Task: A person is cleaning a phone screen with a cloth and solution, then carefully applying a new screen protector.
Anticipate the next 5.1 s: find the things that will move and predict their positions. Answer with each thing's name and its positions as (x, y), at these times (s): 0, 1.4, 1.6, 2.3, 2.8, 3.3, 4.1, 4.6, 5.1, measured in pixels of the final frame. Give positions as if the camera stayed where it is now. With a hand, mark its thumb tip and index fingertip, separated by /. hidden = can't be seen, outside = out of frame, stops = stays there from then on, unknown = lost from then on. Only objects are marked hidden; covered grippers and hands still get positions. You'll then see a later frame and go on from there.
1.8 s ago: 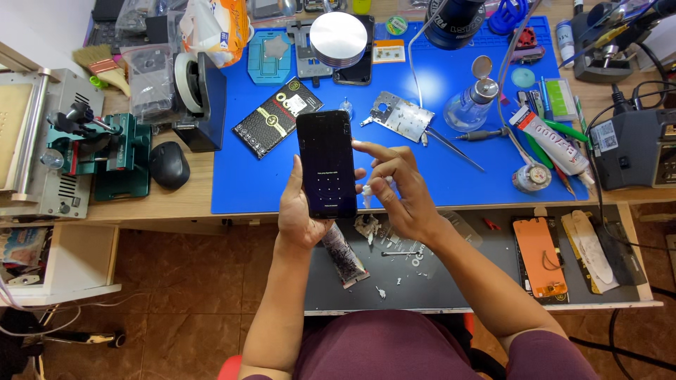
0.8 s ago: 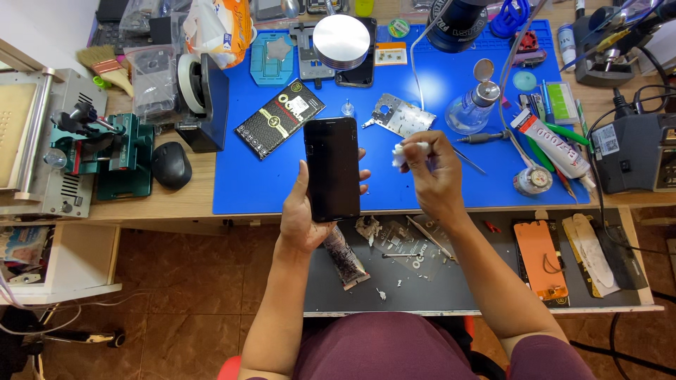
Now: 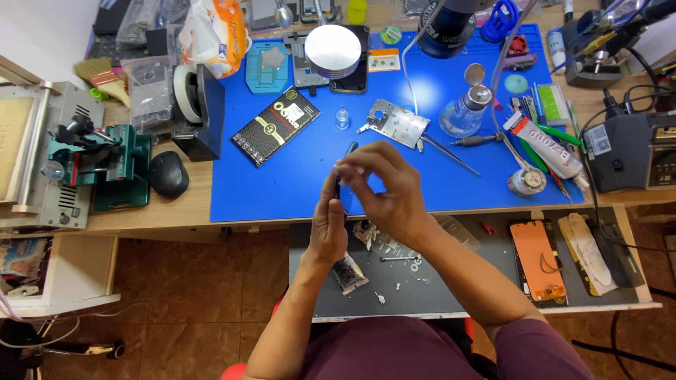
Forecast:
black smartphone: (341, 177) (348, 187) (346, 187) (321, 173) (313, 162) (332, 147) (334, 156) (332, 156) (335, 164)
crumpled white cleaning tissue: (342, 167) (348, 143) (347, 145) (364, 230) stops
left hand: (333, 208)/(336, 171) (330, 179)/(350, 159) (346, 189)/(348, 156) (273, 161)/(319, 144) (268, 151)/(301, 134) (305, 152)/(292, 126) (269, 163)/(281, 152) (271, 170)/(318, 152) (217, 177)/(261, 134)
right hand: (341, 173)/(338, 168) (348, 148)/(343, 141) (345, 153)/(339, 150) (367, 166)/(352, 159) (327, 278)/(286, 265) (338, 172)/(336, 146) (370, 166)/(350, 151) (348, 178)/(341, 152) (341, 198)/(332, 177)

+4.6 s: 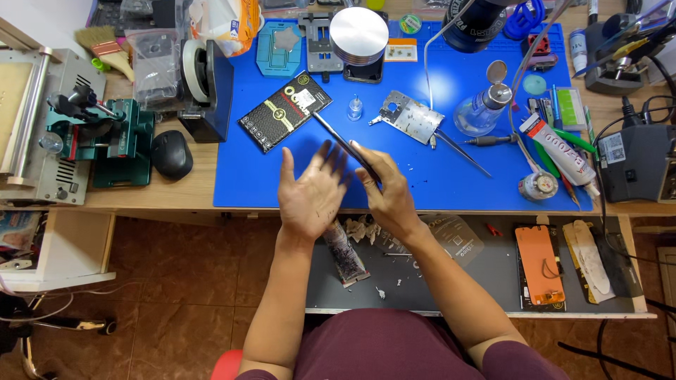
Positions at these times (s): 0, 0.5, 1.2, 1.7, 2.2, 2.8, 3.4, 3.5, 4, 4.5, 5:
black smartphone: (346, 148) (348, 156) (352, 163) stops
stained metallic glue tube: (345, 254) (345, 254) (345, 254) (345, 254) (345, 254) (345, 254) (345, 254) (347, 256) (352, 261) (331, 238) (353, 218)
small white glue cap: (375, 120) (375, 120) (375, 120) (375, 120) (375, 120) (375, 120) (375, 120) (375, 120) (376, 121) (385, 124) (377, 174)
left hand: (283, 158)/(331, 142) (228, 162)/(274, 120) (326, 212)/(278, 121) (327, 251)/(265, 169) (277, 242)/(243, 148) (239, 230)/(210, 146) (305, 285)/(255, 181) (354, 320)/(305, 205) (340, 253)/(349, 271) (345, 250)/(327, 227) (363, 231)/(352, 202)
right hand: (362, 172)/(356, 145) (351, 191)/(343, 168) (329, 172)/(305, 204) (323, 186)/(307, 220) (333, 184)/(324, 211) (334, 224)/(304, 195) (358, 231)/(337, 223) (367, 217)/(337, 238) (376, 131)/(371, 121) (390, 142)/(380, 126) (389, 177)/(380, 165)

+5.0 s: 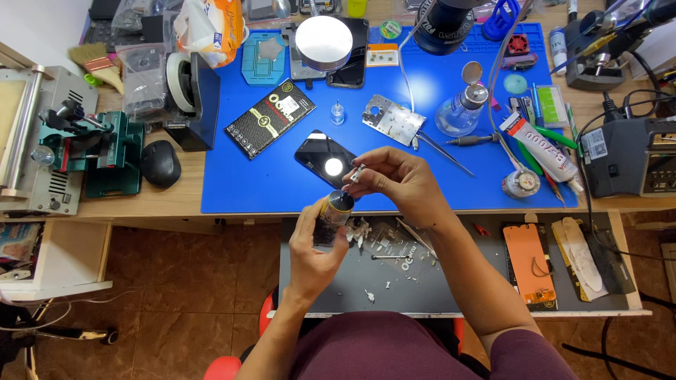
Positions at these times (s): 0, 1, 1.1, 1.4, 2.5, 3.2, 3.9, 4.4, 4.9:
crumpled white cleaning tissue: (360, 229) (360, 229) (360, 229) (360, 229) (360, 229) (360, 229) (360, 229) (355, 230) (342, 225)
stained metallic glue tube: (332, 218) (336, 222) (336, 223) (336, 225) (357, 271) stops
small white glue cap: (357, 175) (359, 183) (359, 184) (357, 191) (403, 257) stops
small clear dropper bottle: (338, 113) (338, 113) (338, 113) (338, 113) (338, 113) (357, 150) (354, 153) (354, 129) (354, 128)
left hand: (342, 231)/(330, 203) (346, 235)/(334, 206) (346, 236)/(335, 207) (346, 237)/(335, 208) (349, 227)/(348, 208) (284, 151)/(279, 140) (289, 157)/(280, 167) (355, 240)/(349, 241) (338, 231)/(334, 218)
right hand: (362, 178)/(355, 166) (365, 186)/(359, 174) (366, 188)/(361, 176) (366, 197)/(361, 183) (368, 169)/(372, 143) (362, 154)/(357, 143) (359, 158)/(353, 147) (354, 142)/(359, 127) (360, 204)/(349, 184)

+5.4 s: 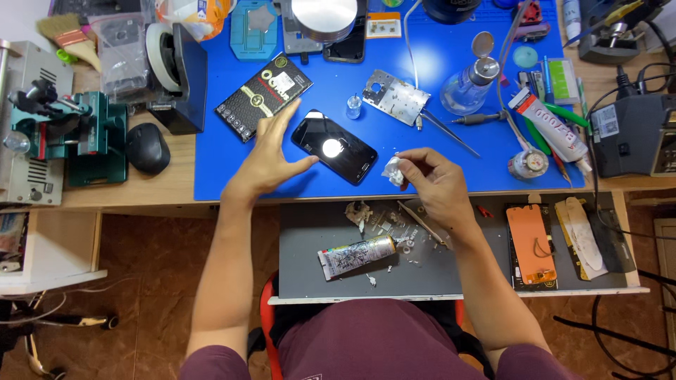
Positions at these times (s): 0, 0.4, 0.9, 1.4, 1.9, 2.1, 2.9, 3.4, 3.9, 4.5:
black smartphone: (335, 148) (335, 152) (340, 162) (337, 165) (340, 163) stops
crumpled white cleaning tissue: (394, 171) (406, 166) (376, 154) (361, 135) (332, 150) (321, 156) (341, 150) (355, 150) (369, 152) (321, 150)
left hand: (316, 168)/(299, 106) (304, 177)/(310, 119) (322, 206)/(305, 163) (318, 207)/(298, 168) stops
right hand: (402, 168)/(398, 161) (412, 167)/(409, 160) (381, 165)/(376, 150) (358, 146)/(359, 142) (332, 156)/(338, 157) (312, 170)/(317, 168) (339, 163)/(341, 164) (356, 165)/(357, 164) (370, 169)/(370, 169) (319, 164)/(318, 161)

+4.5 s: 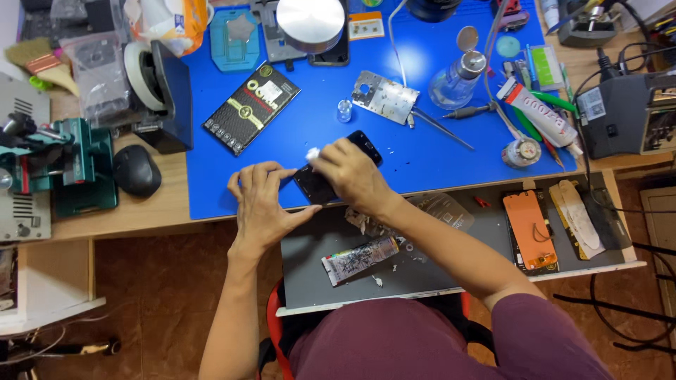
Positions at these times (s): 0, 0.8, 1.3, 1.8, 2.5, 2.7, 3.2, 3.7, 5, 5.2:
black smartphone: (338, 169) (334, 169) (335, 168) (338, 167) (338, 168) (338, 168) (337, 169) (339, 168) (297, 166) (309, 171)
crumpled white cleaning tissue: (314, 156) (294, 157) (319, 144) (303, 179) (321, 177) (322, 187) (360, 154) (403, 128) (377, 157) (374, 158)
left hand: (316, 213)/(294, 179) (322, 215)/(270, 154) (320, 215)/(273, 154) (319, 214)/(279, 154) (321, 216)/(283, 155) (319, 218)/(294, 166) (318, 216)/(297, 176) (320, 215)/(298, 178) (273, 153)/(293, 133) (287, 165)/(299, 147)
right hand: (315, 172)/(314, 169) (291, 174)/(297, 173) (316, 159)/(319, 160) (304, 205)/(306, 193) (319, 195)/(319, 192) (321, 206)/(319, 202) (357, 174)/(355, 170) (397, 143)/(397, 143) (392, 157)/(383, 155) (392, 159)/(379, 156)

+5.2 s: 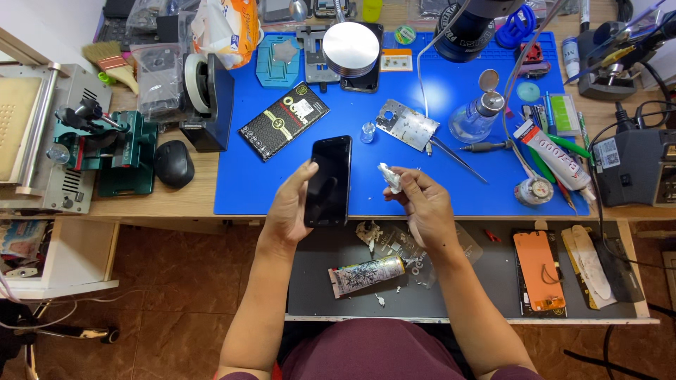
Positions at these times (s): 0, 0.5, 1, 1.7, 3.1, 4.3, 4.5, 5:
black smartphone: (328, 182) (332, 195) (331, 197) (332, 202) (333, 190) (321, 173) (315, 172) (314, 167)
crumpled white cleaning tissue: (390, 177) (365, 162) (336, 206) (341, 191) (342, 178) (341, 186) (379, 160) (390, 181)
left hand: (310, 173)/(322, 159) (328, 191)/(337, 169) (327, 184)/(340, 165) (330, 189)/(349, 172) (325, 176)/(346, 170) (308, 152)/(332, 154) (295, 149)/(317, 150) (292, 147)/(315, 153)
right hand: (407, 180)/(395, 176) (378, 179)/(371, 166) (352, 222)/(328, 221) (359, 202)/(333, 203) (353, 197)/(336, 197) (353, 211)/(329, 203) (382, 178)/(368, 169) (397, 173)/(383, 172)

